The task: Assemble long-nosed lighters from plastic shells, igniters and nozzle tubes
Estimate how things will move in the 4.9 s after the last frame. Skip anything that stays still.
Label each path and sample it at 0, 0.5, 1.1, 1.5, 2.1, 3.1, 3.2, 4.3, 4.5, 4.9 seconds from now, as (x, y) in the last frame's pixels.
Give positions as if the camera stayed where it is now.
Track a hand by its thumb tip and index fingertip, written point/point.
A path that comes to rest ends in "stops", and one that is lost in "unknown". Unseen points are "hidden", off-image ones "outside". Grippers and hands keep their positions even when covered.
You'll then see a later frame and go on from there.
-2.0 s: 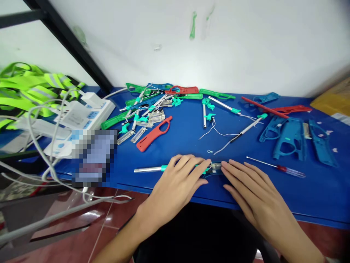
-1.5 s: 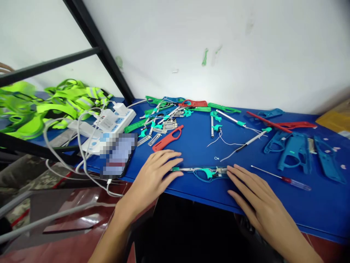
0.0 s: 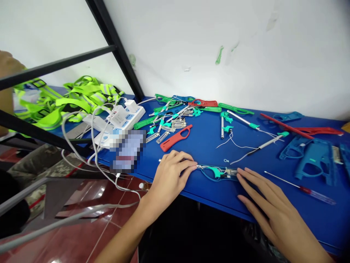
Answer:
left hand: (196, 167)/(198, 168) (195, 168)/(198, 168) (192, 168)/(200, 164) (187, 169)/(201, 164) (192, 167)/(199, 164) (191, 168)/(201, 162) (192, 167)/(201, 163) (193, 164)/(200, 163) stops
right hand: (244, 200)/(235, 174) (235, 191)/(229, 169) (201, 185)/(199, 167) (199, 190)/(197, 166) (199, 191)/(199, 164) (198, 188)/(196, 166) (198, 186)/(197, 166) (197, 184)/(196, 162) (207, 179)/(200, 158) (213, 185)/(208, 160)

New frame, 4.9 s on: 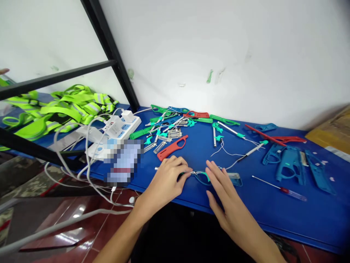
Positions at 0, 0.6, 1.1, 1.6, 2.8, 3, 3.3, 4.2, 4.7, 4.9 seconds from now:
blue plastic lighter shell half: (287, 162) (287, 162) (286, 160) (285, 158) (295, 158) (276, 185) (252, 190) (252, 206) (249, 192) (251, 177)
left hand: (190, 171)/(194, 173) (191, 172)/(198, 166) (195, 175)/(197, 160) (193, 173)/(197, 161) (194, 176)/(197, 169) (194, 175)/(197, 170) (193, 174)/(196, 172) stops
right hand: (210, 191)/(206, 167) (296, 142)/(287, 135) (273, 159)/(264, 147) (291, 167)/(273, 163) (296, 164)/(287, 147) (261, 188)/(259, 169) (244, 187)/(241, 179) (252, 202)/(240, 187) (254, 195)/(245, 176) (250, 183)/(240, 170)

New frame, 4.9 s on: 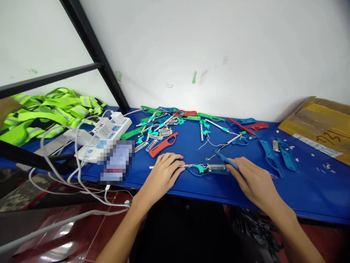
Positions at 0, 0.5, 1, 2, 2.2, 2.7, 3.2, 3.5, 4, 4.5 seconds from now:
long-nosed lighter body with metal nozzle tube: (189, 167) (188, 167) (189, 168) (191, 168) (190, 167) (192, 167) (192, 167) (194, 166) (197, 167) (197, 170)
blue plastic lighter shell half: (231, 163) (209, 160) (206, 164) (206, 171) (205, 171) (206, 169) (206, 170) (208, 169) (214, 170) (214, 173)
left hand: (184, 168)/(186, 166) (185, 169)/(186, 162) (184, 166)/(185, 166) (189, 167)/(188, 169) (188, 167)/(188, 169) (189, 168)/(189, 167) (190, 168)/(192, 164) (191, 167)/(192, 164) (193, 168)/(195, 164) (194, 170)/(197, 168)
right hand: (231, 168)/(223, 158) (206, 171)/(206, 156) (206, 171)/(203, 154) (208, 170)/(202, 164) (207, 180)/(203, 164) (210, 173)/(205, 163) (208, 176)/(203, 163) (211, 175)/(203, 163) (225, 175)/(216, 163) (229, 180)/(217, 168)

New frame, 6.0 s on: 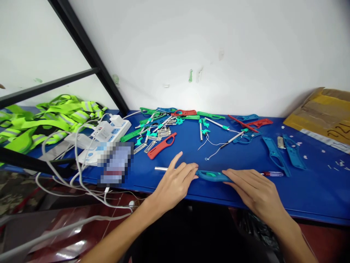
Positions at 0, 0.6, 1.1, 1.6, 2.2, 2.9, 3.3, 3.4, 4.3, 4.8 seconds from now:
long-nosed lighter body with metal nozzle tube: (199, 174) (198, 177) (199, 160) (194, 175) (196, 173) (195, 176) (183, 165) (183, 165) (174, 157) (182, 162)
blue plastic lighter shell half: (218, 177) (220, 180) (223, 171) (218, 178) (211, 175) (205, 174) (202, 173) (202, 174) (187, 166) (184, 187)
left hand: (195, 175)/(201, 169) (192, 173)/(202, 168) (182, 173)/(181, 167) (194, 178)/(196, 170) (196, 174)/(198, 171) (194, 173)/(196, 175) (182, 161)/(184, 161) (182, 161)/(184, 156) (186, 157)/(193, 155) (194, 163)/(194, 170)
right hand: (230, 180)/(221, 172) (224, 176)/(215, 172) (231, 179)/(230, 172) (223, 182)/(220, 175) (199, 177)/(197, 167) (196, 179)/(194, 170) (196, 180)/(210, 187) (195, 178)/(208, 187) (188, 175)/(186, 156) (219, 153)/(212, 146)

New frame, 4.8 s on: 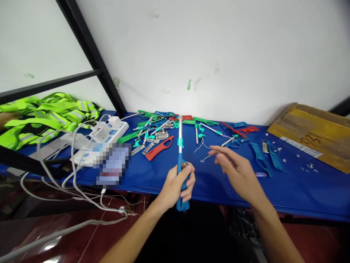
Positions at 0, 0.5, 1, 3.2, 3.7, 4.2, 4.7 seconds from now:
long-nosed lighter body with metal nozzle tube: (180, 163) (189, 164) (190, 167) (173, 158) (168, 156) stops
blue plastic lighter shell half: (183, 186) (185, 185) (183, 188) (175, 180) (172, 174) stops
left hand: (192, 163)/(191, 170) (201, 171)/(200, 179) (203, 171)/(199, 182) (173, 152)/(181, 156) (169, 149)/(173, 146) (168, 150)/(173, 147) (165, 153)/(173, 148)
right hand: (215, 154)/(208, 149) (190, 151)/(184, 161) (190, 158)/(184, 164) (238, 174)/(238, 177) (182, 188)/(179, 194) (180, 188)/(178, 194) (177, 193)/(181, 191)

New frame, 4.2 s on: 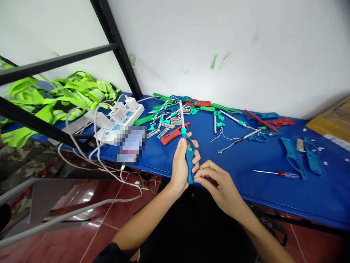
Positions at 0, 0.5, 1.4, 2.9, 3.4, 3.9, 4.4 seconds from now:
long-nosed lighter body with metal nozzle tube: (185, 142) (185, 141) (181, 141) (187, 139) (190, 143) (186, 135) (188, 128)
blue plastic lighter shell half: (190, 161) (190, 163) (187, 159) (191, 159) (193, 162) (190, 153) (190, 145)
red-handled screwdriver: (277, 173) (277, 173) (277, 173) (277, 173) (283, 175) (241, 158) (229, 163)
left hand: (187, 135)/(192, 133) (185, 139)/(192, 134) (178, 135)/(192, 139) (186, 134)/(193, 132) (190, 136)/(197, 137) (184, 132)/(193, 133) (188, 131)/(195, 136)
right hand: (196, 176)/(194, 181) (194, 180)/(196, 179) (198, 176)/(196, 178) (198, 173)/(199, 182) (282, 174)/(286, 169) (250, 162)/(246, 160) (235, 166)/(227, 165)

